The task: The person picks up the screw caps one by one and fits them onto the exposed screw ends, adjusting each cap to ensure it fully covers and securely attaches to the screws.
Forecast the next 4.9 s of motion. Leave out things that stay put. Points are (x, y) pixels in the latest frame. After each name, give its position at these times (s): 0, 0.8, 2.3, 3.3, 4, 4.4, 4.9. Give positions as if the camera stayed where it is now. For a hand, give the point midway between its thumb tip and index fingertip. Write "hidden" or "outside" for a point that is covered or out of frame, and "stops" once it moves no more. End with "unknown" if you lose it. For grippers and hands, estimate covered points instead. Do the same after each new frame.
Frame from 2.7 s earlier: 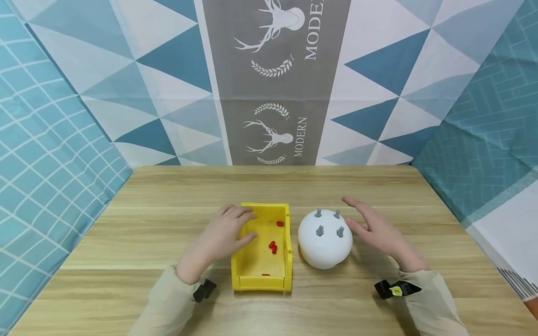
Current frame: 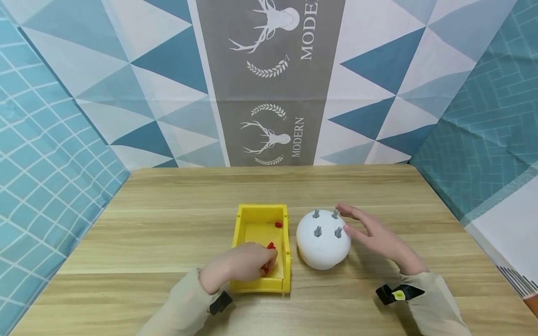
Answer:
red screw cap: (266, 270) (259, 250) (282, 216) (308, 206) (320, 205) (328, 206) (334, 207)
left hand: (261, 272) (256, 254) (279, 221) (308, 210) (320, 209) (327, 210) (334, 210)
right hand: (338, 218) (335, 223) (333, 229) stops

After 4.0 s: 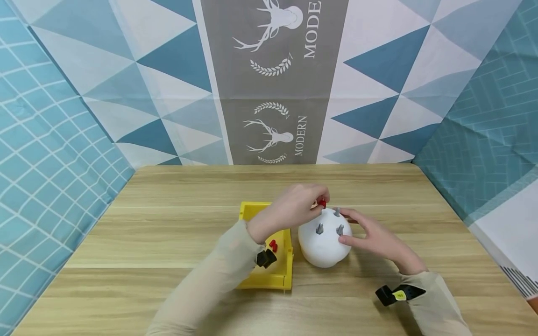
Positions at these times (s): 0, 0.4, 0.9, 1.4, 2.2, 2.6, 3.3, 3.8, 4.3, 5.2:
red screw cap: (322, 203) (330, 204) (336, 205) (338, 206) (338, 208) stops
left hand: (321, 207) (329, 208) (336, 208) (337, 209) (337, 210) (337, 211) (337, 213) (332, 211) (311, 213) (277, 216)

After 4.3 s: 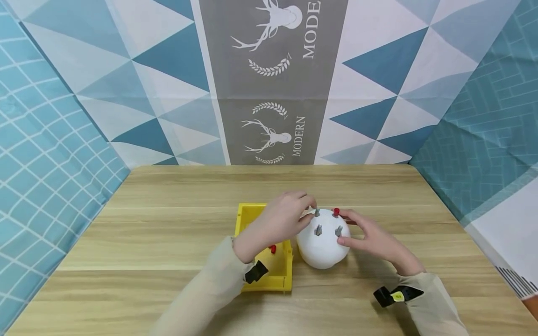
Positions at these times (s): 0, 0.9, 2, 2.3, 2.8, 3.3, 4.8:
left hand: (310, 214) (276, 217) (252, 266) (250, 271) (245, 272) (255, 275) (267, 255)

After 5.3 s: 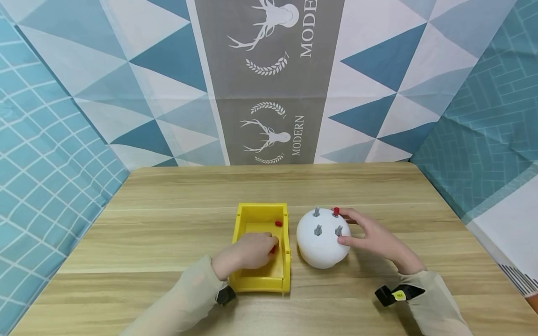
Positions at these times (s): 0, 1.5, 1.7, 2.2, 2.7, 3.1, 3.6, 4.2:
red screw cap: hidden (274, 230) (275, 228) (288, 218) (296, 207) (304, 201) (311, 202) (313, 201)
left hand: (267, 255) (267, 234) (272, 230) (285, 221) (294, 211) (303, 206) (309, 204) (312, 206)

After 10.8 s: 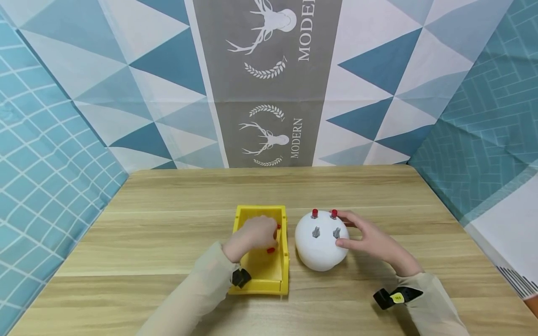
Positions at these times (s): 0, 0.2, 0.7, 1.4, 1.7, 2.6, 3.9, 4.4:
red screw cap: (271, 250) (271, 250) (271, 250) (270, 250) (268, 250) (267, 250) (275, 232) hidden
left hand: (269, 247) (268, 249) (265, 249) (266, 248) (265, 249) (263, 246) (263, 237) (276, 226)

